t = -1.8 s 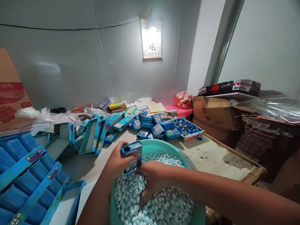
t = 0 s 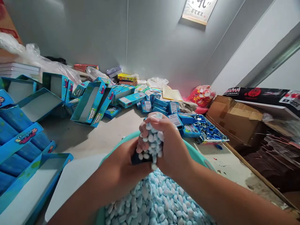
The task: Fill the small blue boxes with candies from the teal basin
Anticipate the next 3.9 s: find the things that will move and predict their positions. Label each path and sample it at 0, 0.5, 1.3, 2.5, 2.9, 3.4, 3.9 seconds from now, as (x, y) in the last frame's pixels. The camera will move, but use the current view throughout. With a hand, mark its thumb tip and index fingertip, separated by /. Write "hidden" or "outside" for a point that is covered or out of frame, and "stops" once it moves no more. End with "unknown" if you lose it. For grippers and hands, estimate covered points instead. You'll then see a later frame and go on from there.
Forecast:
handful of blue and white candies: (152, 141) (153, 140) (152, 135) (154, 146) (154, 145) (157, 146) (157, 145)
left hand: (154, 165)/(156, 151) (157, 157)/(153, 144) (157, 157)/(155, 139) (156, 158)/(155, 138) (153, 156)/(151, 144) (154, 152)/(150, 143) (152, 154)/(152, 141)
right hand: (148, 119)/(149, 126) (151, 118)/(152, 126) (153, 117)/(152, 129) (152, 120)/(151, 134) (159, 116)/(152, 131) (155, 117)/(143, 128) (151, 117)/(141, 128)

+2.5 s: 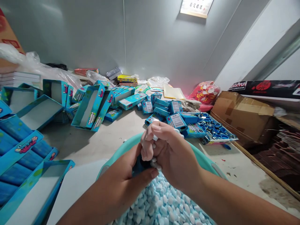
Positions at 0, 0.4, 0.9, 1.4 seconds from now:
left hand: (158, 166)/(156, 143) (154, 164)/(153, 149) (155, 159)/(151, 149) (153, 161)/(153, 145)
right hand: (150, 125)/(150, 141) (157, 123)/(150, 139) (152, 124)/(140, 136) (148, 124)/(138, 136)

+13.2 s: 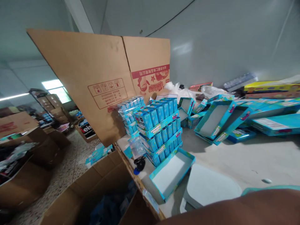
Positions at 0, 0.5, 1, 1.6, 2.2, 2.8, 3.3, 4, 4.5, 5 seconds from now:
small blue candy box: hidden outside outside outside (235, 175) (235, 172) stops

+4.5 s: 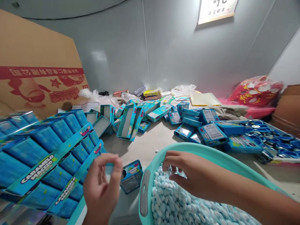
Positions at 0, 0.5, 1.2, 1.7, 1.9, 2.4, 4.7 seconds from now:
single pale candy: hidden (164, 181) (165, 178) (162, 177) (160, 178) (128, 168) hidden
left hand: (119, 160)/(118, 159) (161, 184)/(165, 173) (158, 182)/(168, 175) (156, 178)/(166, 174) (155, 179)/(164, 174) (130, 169)/(130, 166) (132, 172)/(131, 155)
right hand: (173, 174)/(166, 176) (165, 189)/(162, 179) (164, 191)/(161, 181) (167, 189)/(160, 178) (167, 195)/(161, 180) (168, 185)/(160, 180) (178, 195)/(163, 180)

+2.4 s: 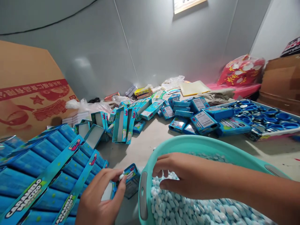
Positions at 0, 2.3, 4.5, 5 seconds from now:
small blue candy box: (131, 180) (123, 184) (110, 167) (100, 175)
left hand: (124, 178)/(123, 174) (128, 179)/(126, 161) (104, 169)/(108, 154) unknown
right hand: (163, 186)/(155, 182) (176, 193)/(162, 179) unknown

